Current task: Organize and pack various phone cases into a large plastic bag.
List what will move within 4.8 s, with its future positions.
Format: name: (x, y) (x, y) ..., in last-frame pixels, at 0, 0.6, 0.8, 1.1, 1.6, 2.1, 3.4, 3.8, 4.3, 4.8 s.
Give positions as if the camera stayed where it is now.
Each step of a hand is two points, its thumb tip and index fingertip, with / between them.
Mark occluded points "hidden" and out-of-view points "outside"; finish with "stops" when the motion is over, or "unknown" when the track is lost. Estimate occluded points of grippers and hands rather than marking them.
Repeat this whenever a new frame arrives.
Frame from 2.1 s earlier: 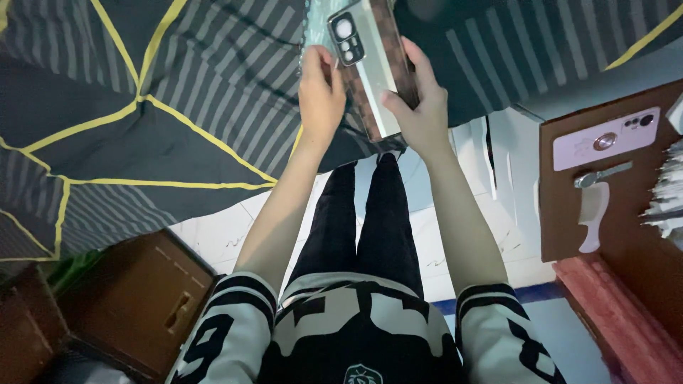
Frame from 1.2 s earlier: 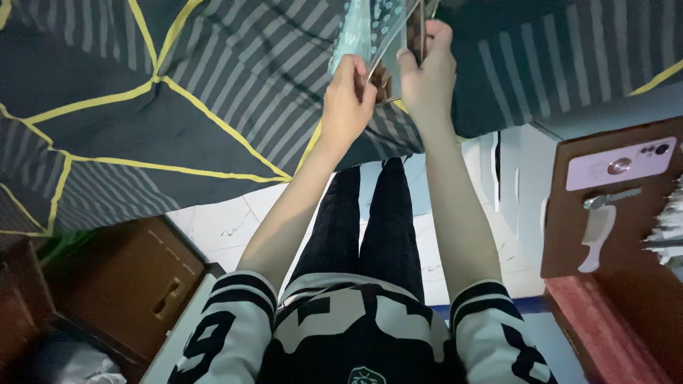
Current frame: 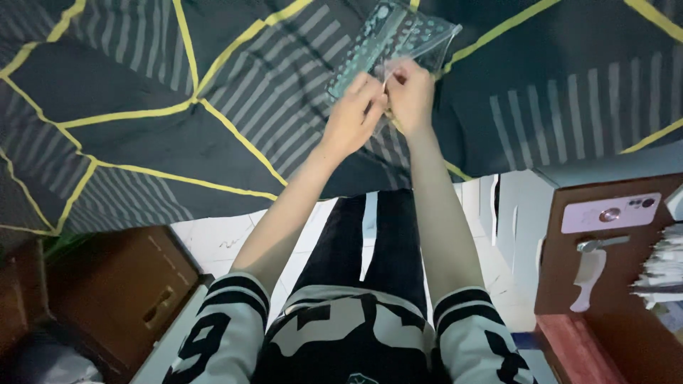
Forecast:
brown checkered phone case: (379, 48) outside outside outside hidden hidden hidden (348, 88) hidden hidden
clear zip pouch with teal dots: (395, 48) outside outside outside outside (401, 46) (375, 69) (377, 70) (381, 69) (388, 66)
plain dark blue phone case: hidden hidden hidden hidden outside (490, 1) (417, 102) (396, 79) (388, 77) (384, 70)
left hand: (385, 100)/(383, 95) (410, 17)/(404, 16) (429, 12)/(421, 8) (430, 13)/(423, 10) (405, 24)/(399, 21) (392, 115)/(385, 113) (388, 123)/(377, 120) (385, 134)/(376, 134) (381, 139)/(375, 138) (376, 145)/(370, 138)
right hand: (386, 70)/(390, 66) outside outside outside outside (497, 72)/(489, 75) (425, 109)/(430, 86) (399, 85)/(407, 72) (396, 92)/(397, 78) (380, 95)/(393, 74)

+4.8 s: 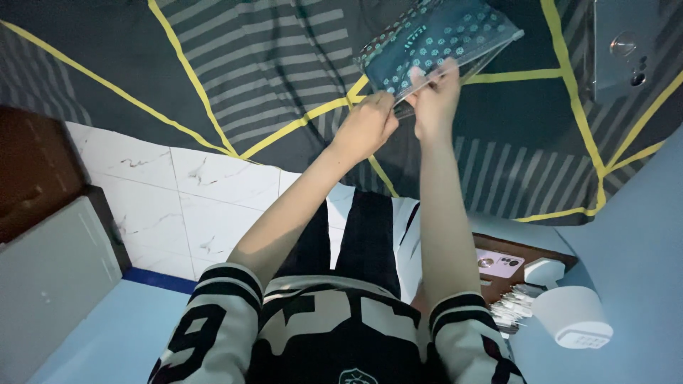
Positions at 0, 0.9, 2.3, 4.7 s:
clear zip pouch with teal dots: (440, 45) (425, 14) (393, 46) (448, 27)
plain dark blue phone case: (427, 48) (414, 12) (389, 40) (458, 13)
left hand: (393, 114)/(388, 105) (384, 85)/(384, 74) (472, 35)/(473, 32) unknown
right hand: (412, 70)/(431, 56) (391, 59)/(394, 59) (482, 37)/(476, 38) (482, 39)/(492, 14)

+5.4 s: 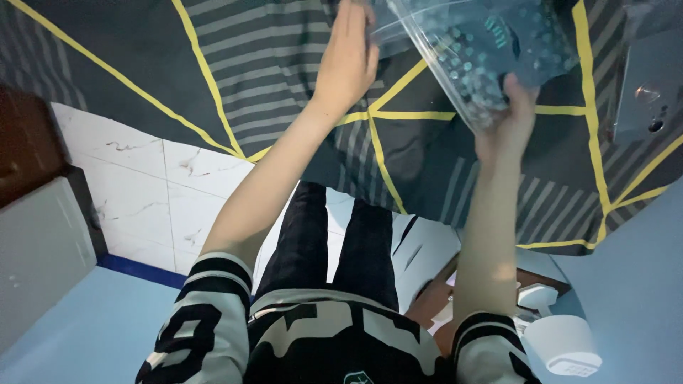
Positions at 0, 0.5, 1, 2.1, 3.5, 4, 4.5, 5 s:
clear zip pouch with teal dots: (491, 51) (438, 1) hidden hidden hidden hidden hidden hidden
large clear plastic bag: (390, 21) outside outside outside stops
wrapped blue phone case with ring: (649, 91) (649, 91) (649, 91) (649, 91) (560, 12) (545, 3) (567, 99) (519, 130)
left hand: (373, 40)/(369, 17) (389, 61)/(384, 29) (380, 75)/(387, 46) (494, 104)/(501, 87) (522, 42)/(527, 48) (519, 58)/(517, 59) (535, 97)/(509, 113) (490, 135)/(471, 143)
right hand: (510, 80)/(517, 57) (451, 19)/(455, 1) outside (636, 139)/(649, 133) (556, 57)/(613, 13) (544, 56)/(577, 34) (566, 120)/(599, 115) (507, 155)/(526, 143)

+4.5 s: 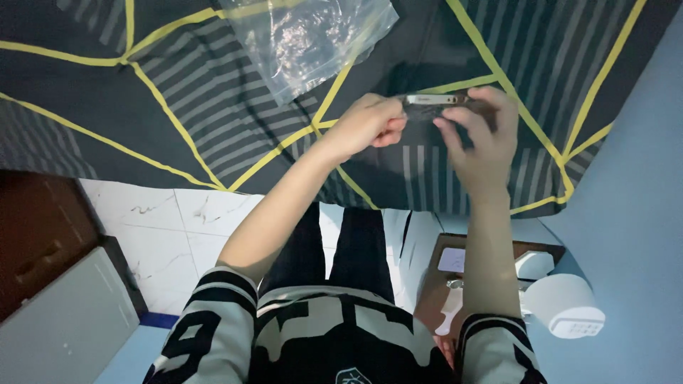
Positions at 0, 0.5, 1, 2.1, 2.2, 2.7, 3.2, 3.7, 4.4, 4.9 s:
large clear plastic bag: (309, 41) (309, 41) (309, 41) (309, 41) (309, 41) (281, 78) (270, 67) outside outside (245, 3)
wrapped blue phone case with ring: (435, 101) (406, 136) (407, 141) (382, 113) (383, 109) (392, 114) (348, 79) hidden hidden hidden
left hand: (402, 108)/(385, 125) (382, 145)/(367, 156) (377, 142)/(370, 159) (368, 157)/(365, 141) (370, 155)/(368, 142) (330, 105)/(319, 88) (318, 75)/(328, 41) (322, 83)/(340, 51) (332, 89)/(350, 65) (391, 86)/(411, 71)
right hand: (435, 121)/(453, 113) (398, 160)/(403, 149) (411, 162)/(425, 163) (374, 158)/(389, 153) (379, 152)/(399, 142) (400, 155)/(404, 148) (359, 103)/(361, 94) outside outside (539, 46)/(553, 36)

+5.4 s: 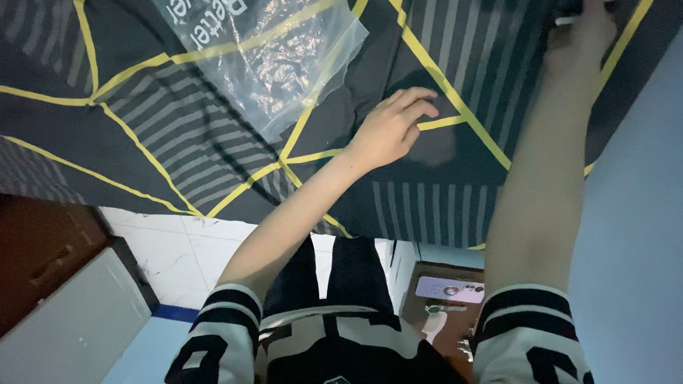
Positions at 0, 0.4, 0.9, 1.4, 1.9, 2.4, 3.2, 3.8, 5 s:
large clear plastic bag: (267, 53) (267, 53) (267, 53) (267, 53) (267, 53) (290, 82) (309, 45) (302, 22) (232, 28)
wrapped black phone case with red and blue stripes: (571, 11) (490, 48) (438, 147) (403, 168) (401, 163) (396, 133) (319, 49) hidden hidden
left hand: (415, 127)/(430, 116) (415, 105)/(402, 64) (396, 111)/(408, 99) (410, 131)/(412, 126) (406, 128)/(404, 125) (339, 112)/(331, 98) (320, 92)/(315, 75) (319, 100)/(315, 87) (450, 68)/(463, 0)
right hand: outside (541, 70)/(566, 45) (488, 130)/(510, 117) (440, 153)/(456, 138) (425, 156)/(435, 127) (428, 139)/(441, 114) (348, 70)/(360, 54) outside outside

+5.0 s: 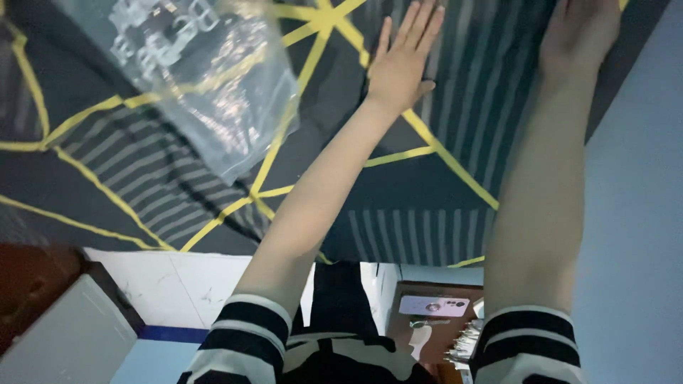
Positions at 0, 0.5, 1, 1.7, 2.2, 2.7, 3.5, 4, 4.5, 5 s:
large clear plastic bag: (187, 69) (187, 69) (187, 69) (187, 69) (298, 82) (297, 80) (287, 61) (269, 55) (311, 56) (334, 71)
wrapped white astronaut phone case: hidden hidden (507, 12) (366, 136) (378, 149) (293, 97) hidden hidden hidden hidden
left hand: (433, 81)/(441, 11) (435, 68)/outside (457, 20)/(441, 5) (273, 166)/(238, 154) (285, 118)/(265, 100) (270, 128)/(250, 112) (280, 131)/(265, 109) (274, 134)/(257, 117) (274, 128)/(270, 113) (290, 147)/(282, 137)

